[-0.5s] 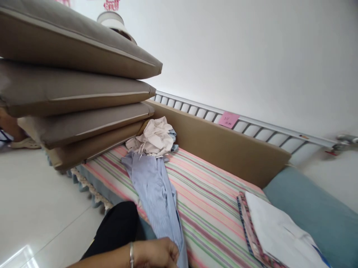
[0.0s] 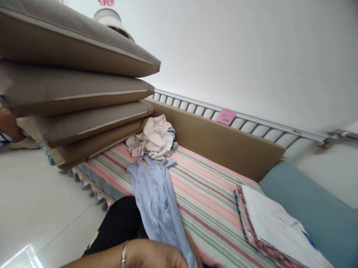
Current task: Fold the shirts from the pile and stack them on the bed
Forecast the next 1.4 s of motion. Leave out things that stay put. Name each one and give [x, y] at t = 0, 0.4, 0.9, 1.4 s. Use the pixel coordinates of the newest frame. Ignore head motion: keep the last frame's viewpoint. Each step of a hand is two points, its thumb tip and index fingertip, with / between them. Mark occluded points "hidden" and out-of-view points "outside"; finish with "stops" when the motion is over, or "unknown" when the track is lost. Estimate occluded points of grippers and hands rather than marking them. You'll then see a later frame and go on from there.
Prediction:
light blue striped shirt: [162, 197] [167, 204] [191, 220] [210, 226]

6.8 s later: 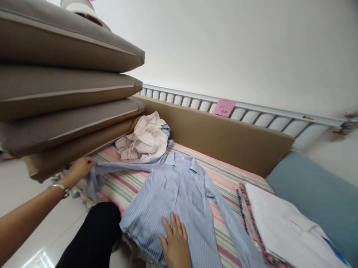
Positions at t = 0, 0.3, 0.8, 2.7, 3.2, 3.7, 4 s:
light blue striped shirt: [175, 205] [175, 205] [178, 208] [176, 202] [175, 201] [173, 196] [169, 195]
left hand: [95, 164]/[94, 166] [124, 163]/[122, 165] [139, 188]/[140, 186] [163, 157]/[164, 159] [162, 151]/[162, 153] [156, 170]/[158, 169] [157, 172]/[161, 170]
right hand: [160, 234]/[163, 218] [164, 234]/[164, 218] [176, 225]/[175, 216] unknown

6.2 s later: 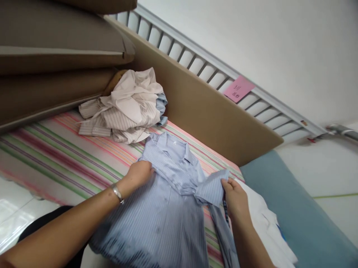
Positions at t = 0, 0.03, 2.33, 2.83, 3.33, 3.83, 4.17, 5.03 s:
left hand: [154, 170]/[149, 172] [154, 169]/[150, 172] [149, 171]/[152, 168] [154, 169]/[157, 166] [172, 179]/[173, 177] [167, 168]/[172, 171] [169, 169]/[172, 172] [163, 174]/[162, 177]

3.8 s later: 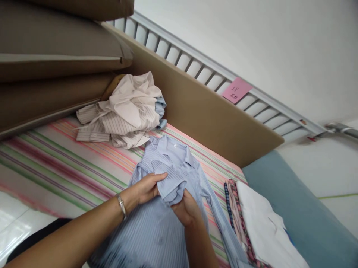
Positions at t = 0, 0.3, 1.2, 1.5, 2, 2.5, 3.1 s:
left hand: [169, 174]/[173, 176] [170, 175]/[174, 178] [164, 180]/[163, 183] [156, 181]/[157, 178] [147, 174]/[147, 169] [144, 172]/[144, 173] [149, 179]/[150, 175]
right hand: [178, 179]/[167, 177] [185, 190]/[187, 179] [215, 198]/[215, 192] [219, 202]/[221, 201] [211, 199]/[214, 198] [212, 200]/[213, 198] [210, 197]/[212, 193]

